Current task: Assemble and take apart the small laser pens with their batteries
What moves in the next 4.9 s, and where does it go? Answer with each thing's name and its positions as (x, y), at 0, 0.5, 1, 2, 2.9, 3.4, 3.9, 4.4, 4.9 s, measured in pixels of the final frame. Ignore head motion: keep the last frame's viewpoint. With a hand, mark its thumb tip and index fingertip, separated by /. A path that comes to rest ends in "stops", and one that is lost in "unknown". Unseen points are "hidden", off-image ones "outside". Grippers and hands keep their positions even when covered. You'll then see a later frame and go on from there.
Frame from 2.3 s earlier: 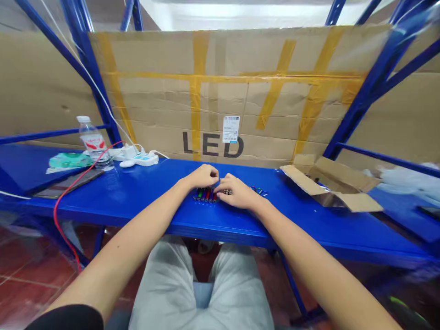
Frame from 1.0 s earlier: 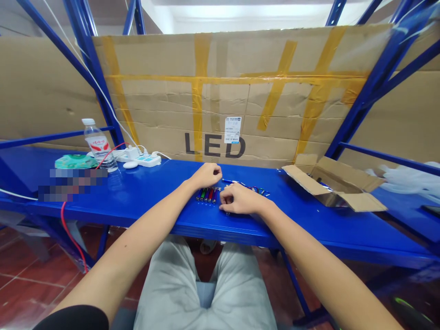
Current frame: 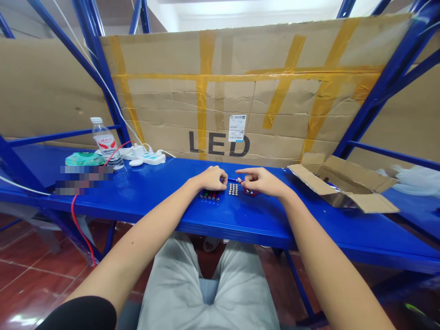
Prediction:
red laser pen: (246, 182) (244, 179) (247, 178) (246, 176) (243, 181) (242, 181) (243, 172) stops
left hand: (224, 186)/(224, 188) (222, 176)/(224, 178) (222, 174)/(223, 176) (229, 190)/(230, 192) (226, 190)/(229, 192) (225, 193)/(227, 192) (230, 176)/(232, 176) (240, 174)/(241, 175) (229, 181)/(232, 184)
right hand: (243, 185)/(234, 174) (242, 178)/(241, 172) (247, 174)/(248, 169) (242, 179)/(246, 179) (241, 186)/(240, 186) (241, 185)/(240, 187) (242, 176)/(240, 176) stops

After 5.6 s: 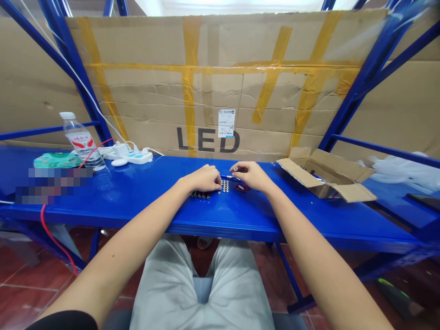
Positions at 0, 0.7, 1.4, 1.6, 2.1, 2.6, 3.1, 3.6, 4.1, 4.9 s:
left hand: (221, 186)/(219, 190) (232, 172)/(234, 173) (219, 192)/(218, 193) (219, 192)/(218, 193) (229, 172)/(231, 171) (222, 166)/(229, 164) (209, 177)/(209, 178) (229, 171)/(230, 171) stops
right hand: (233, 174)/(231, 173) (232, 177)/(231, 178) (234, 176)/(230, 175) (233, 176)/(230, 176) (230, 178)/(231, 179) (231, 175)/(229, 175) (230, 176)/(225, 172) (229, 175)/(219, 169) (234, 173)/(233, 172) (234, 174)/(235, 175)

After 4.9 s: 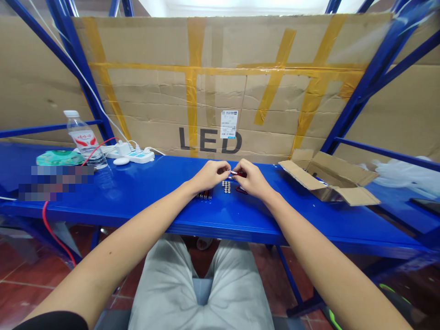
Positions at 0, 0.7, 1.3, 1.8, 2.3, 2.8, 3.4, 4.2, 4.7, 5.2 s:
red laser pen: (234, 173) (235, 173) (234, 170) (228, 167) (220, 162) (229, 169) stops
small metal keychain clip: hidden hidden hidden hidden hidden (238, 176) (234, 168) stops
left hand: (230, 173)/(230, 175) (229, 173)/(231, 175) (232, 174)/(234, 165) (236, 177)/(232, 160) (223, 167)/(223, 150) (233, 175)/(236, 172) (233, 168)/(233, 170) (232, 169)/(234, 166) (232, 172)/(234, 170) (232, 173)/(233, 170)
right hand: (236, 175)/(237, 175) (234, 176)/(236, 175) (231, 167)/(238, 168) (238, 170)/(238, 176) (240, 195)/(240, 196) (237, 176)/(240, 178) (234, 173)/(235, 172) (238, 171)/(232, 169) (236, 171)/(231, 169) (234, 172)/(232, 169)

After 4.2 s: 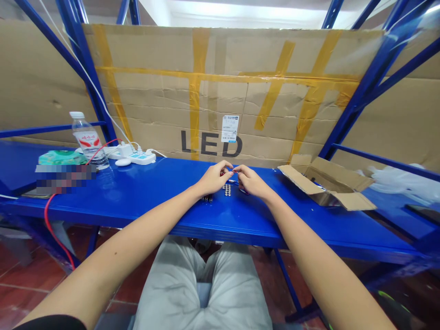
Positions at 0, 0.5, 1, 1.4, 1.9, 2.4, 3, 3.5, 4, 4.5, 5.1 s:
left hand: (232, 173)/(234, 169) (232, 176)/(234, 173) (233, 176)/(234, 173) (230, 174)/(230, 175) (228, 169)/(227, 165) (214, 148)/(230, 159) (208, 146)/(226, 158) stops

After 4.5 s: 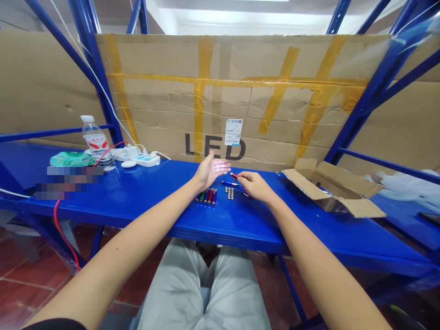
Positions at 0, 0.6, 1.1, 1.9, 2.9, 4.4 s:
left hand: (212, 149)/(228, 161) (212, 149)/(228, 161) (211, 149)/(228, 161) (212, 150)/(227, 160) (210, 148)/(226, 160) (230, 179)/(234, 180)
right hand: (237, 177)/(235, 183) (237, 177)/(235, 183) (239, 176)/(236, 182) (240, 176)/(236, 180) (239, 178)/(237, 183) (239, 181)/(235, 173)

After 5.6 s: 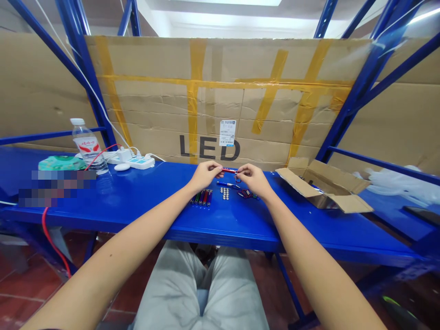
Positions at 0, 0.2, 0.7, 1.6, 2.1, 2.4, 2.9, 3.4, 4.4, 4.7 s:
red laser pen: (229, 171) (228, 170) (227, 178) (227, 184) stops
purple laser pen: (210, 197) (210, 197) (210, 197) (210, 197) (210, 197) (210, 197) (209, 199) (216, 205) (235, 182) (235, 185)
left hand: (225, 167)/(224, 169) (224, 167)/(222, 169) (223, 173)/(223, 176) (223, 184)/(223, 184) (221, 183)/(224, 183) (222, 182)/(223, 181) (209, 188)/(210, 190) (212, 190)/(213, 191) (223, 198)/(224, 199) (219, 197)/(222, 197)
right hand: (237, 175)/(238, 173) (236, 175)/(239, 174) (237, 180)/(237, 181) (235, 187)/(232, 186) (235, 186)/(232, 186) (235, 185)/(232, 185) (214, 196)/(209, 198) (216, 215)/(222, 213) (234, 185)/(231, 179) (236, 188)/(235, 185)

